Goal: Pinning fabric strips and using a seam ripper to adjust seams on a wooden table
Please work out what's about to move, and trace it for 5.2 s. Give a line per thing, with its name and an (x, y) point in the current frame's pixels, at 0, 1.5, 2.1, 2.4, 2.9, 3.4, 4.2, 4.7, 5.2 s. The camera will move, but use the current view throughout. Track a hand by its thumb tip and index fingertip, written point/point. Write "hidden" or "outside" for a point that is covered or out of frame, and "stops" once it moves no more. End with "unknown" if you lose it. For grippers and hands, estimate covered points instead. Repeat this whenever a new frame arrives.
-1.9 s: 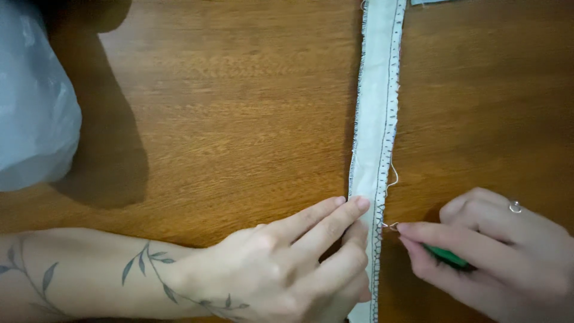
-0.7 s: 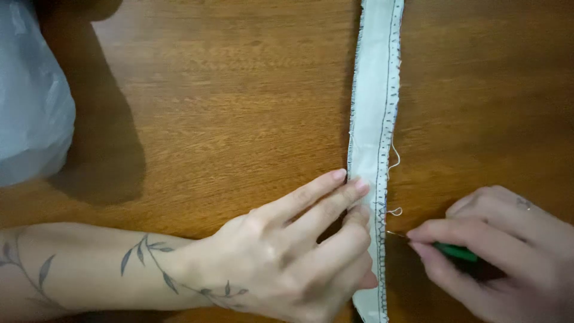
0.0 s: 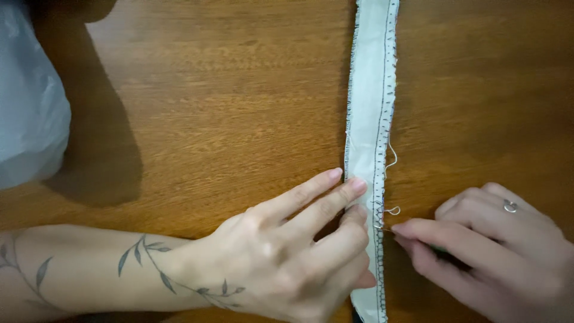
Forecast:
long white fabric strip with patterned back: (368, 139) (371, 150) (376, 159) (378, 155) (377, 155) (380, 158) (372, 155) (377, 166) (375, 248)
green seam ripper: (432, 249) (408, 264) (408, 272) (405, 275) (437, 245) (473, 211) hidden hidden hidden
left hand: (384, 281)/(348, 239) (395, 281)/(349, 226) (401, 316)/(353, 218) (401, 316)/(351, 220) (409, 314)/(352, 220) outside/(369, 221) outside/(364, 225) outside/(361, 233) outside
right hand: (403, 229)/(401, 225) (418, 258)/(418, 254) (422, 262)/(423, 262) (417, 260)/(418, 266) (402, 306)/(390, 305) (415, 213)/(425, 187) (549, 106)/(514, 121) unknown

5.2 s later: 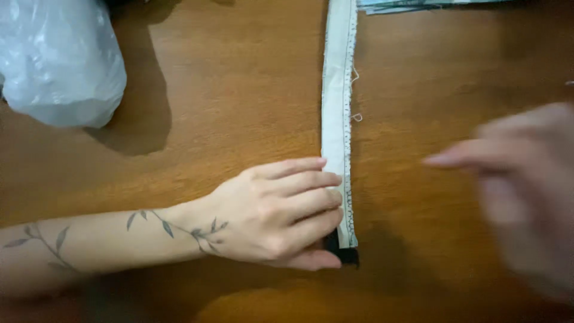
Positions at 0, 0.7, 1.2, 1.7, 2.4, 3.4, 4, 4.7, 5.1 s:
long white fabric strip with patterned back: (336, 99) (339, 107) (339, 109) (337, 109) stops
green seam ripper: hidden (379, 203) (386, 204) (378, 209) (393, 211) (381, 236) (401, 221) (397, 214) (381, 222)
left hand: (342, 265)/(334, 213) (332, 259)/(343, 213) (332, 248)/(343, 211) (332, 241)/(346, 209) (332, 238)/(344, 209) (333, 237)/(347, 208) (327, 260)/(351, 212) stops
right hand: (459, 164)/(406, 151) (376, 204)/(374, 203) (377, 204)/(373, 199) (378, 205)/(372, 203) (379, 211)/(376, 203) (382, 218)/(379, 225) (379, 220)/(379, 214) (380, 217)/(377, 212) (384, 222)/(382, 219)

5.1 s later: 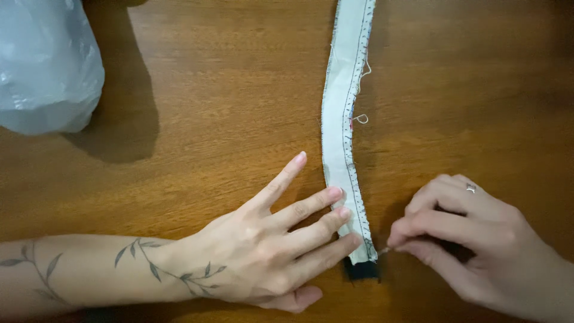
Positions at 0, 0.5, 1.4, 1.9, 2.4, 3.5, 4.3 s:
long white fabric strip with patterned back: (338, 108) (338, 109) (338, 109) (338, 111) (340, 111) (328, 137) (331, 142)
green seam ripper: (391, 248) (392, 243) (415, 242) hidden hidden hidden (464, 273)
left hand: (323, 292)/(356, 241) (321, 295)/(357, 242) (311, 307)/(359, 258) (309, 308)/(364, 263) (329, 309)/(362, 255) (321, 235)/(308, 239) (318, 243)/(303, 240)
right hand: (395, 247)/(392, 244) (407, 237)/(399, 232) (393, 244)/(368, 237) (443, 178)/(419, 186) (571, 100)/(562, 103) (379, 257)/(372, 236) (396, 218)/(399, 225)

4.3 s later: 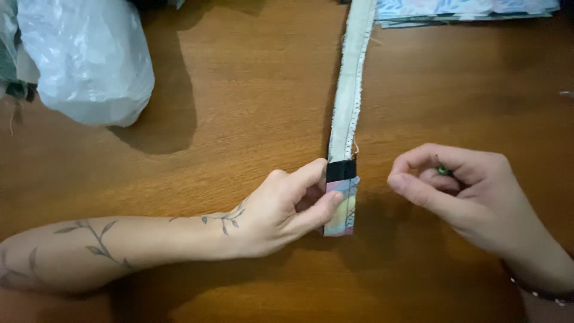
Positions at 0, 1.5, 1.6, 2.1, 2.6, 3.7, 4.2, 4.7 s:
long white fabric strip with patterned back: (345, 121) (348, 97) (346, 96) (348, 96) (350, 93) (347, 125) (344, 138) (345, 138)
green seam ripper: (442, 170) hidden (453, 176) stops
bunch of loose thread: hidden (389, 197) (428, 179) (420, 175) (411, 170) (427, 151) (413, 159) (400, 165)
left hand: (338, 200)/(324, 200) (331, 171)/(307, 173) (327, 161)/(303, 168) (333, 165)/(305, 170) (327, 156)/(301, 163) (344, 219)/(333, 205) (344, 214)/(341, 212) (338, 209)/(345, 205)
right hand: (395, 181)/(398, 187) (403, 190)/(401, 195) (447, 181)/(443, 185) (344, 215)/(352, 175) (439, 170)/(441, 180) (455, 152)/(439, 174) (393, 167)/(393, 155) (433, 141)/(410, 149)

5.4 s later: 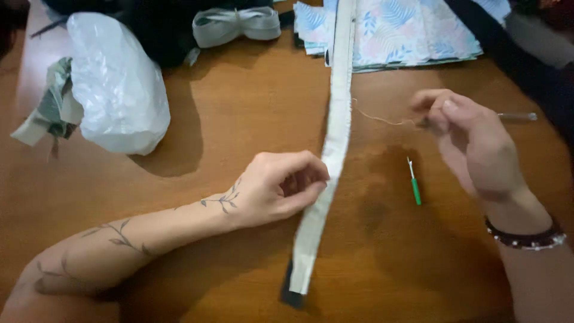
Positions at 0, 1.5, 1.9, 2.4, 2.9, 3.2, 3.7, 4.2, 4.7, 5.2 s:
long white fabric strip with patterned back: (336, 148) (350, 145) (346, 163) (348, 176) (337, 176) (329, 169) stops
bunch of loose thread: (408, 122) (408, 113) (427, 106) (429, 105) (440, 95) (487, 82) (366, 124) (375, 132) (392, 119) (438, 100)
left hand: (322, 187)/(323, 181) (347, 159)/(358, 148) (346, 177)/(356, 132) (344, 202)/(363, 153) (337, 218)/(337, 153) (334, 217)/(325, 148) (334, 214)/(329, 145) (335, 215)/(332, 140) stops
right hand: (448, 104)/(446, 134) (416, 117)/(418, 126) (448, 75)/(454, 96) (441, 74)/(444, 97) (456, 66)/(447, 89) (521, 62)/(508, 54) (350, 182)/(351, 153) (404, 102)/(405, 108) (396, 123)/(405, 114) (454, 67)/(446, 88)

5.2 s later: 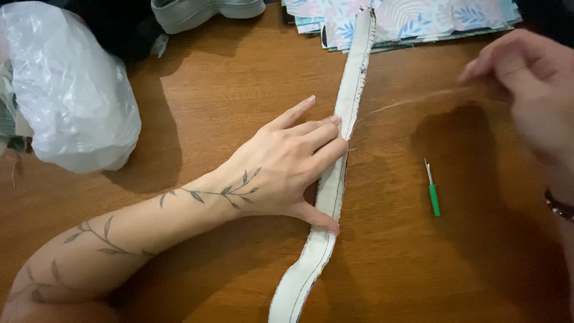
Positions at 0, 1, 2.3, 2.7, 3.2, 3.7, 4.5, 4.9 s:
long white fabric strip with patterned back: (331, 188) (331, 191) (332, 220) (332, 222) (335, 224) (342, 232) (342, 237) (338, 238)
bunch of loose thread: (466, 90) (425, 100) (430, 87) (383, 150) (506, 69) (380, 142) (407, 119) (437, 119)
left hand: (338, 242)/(333, 150) (333, 248)/(334, 150) (345, 183)/(330, 157) (346, 185)/(325, 159) (348, 192)/(323, 165) (351, 208)/(341, 180) (354, 218)/(342, 187) (354, 218)/(341, 185)
right hand: (492, 45)/(478, 75) (449, 74)/(441, 99) (504, 59)/(510, 97) (382, 150)/(380, 133) (455, 60)/(469, 70) (380, 150)/(374, 125) (396, 113)/(396, 116) (438, 102)/(431, 102)

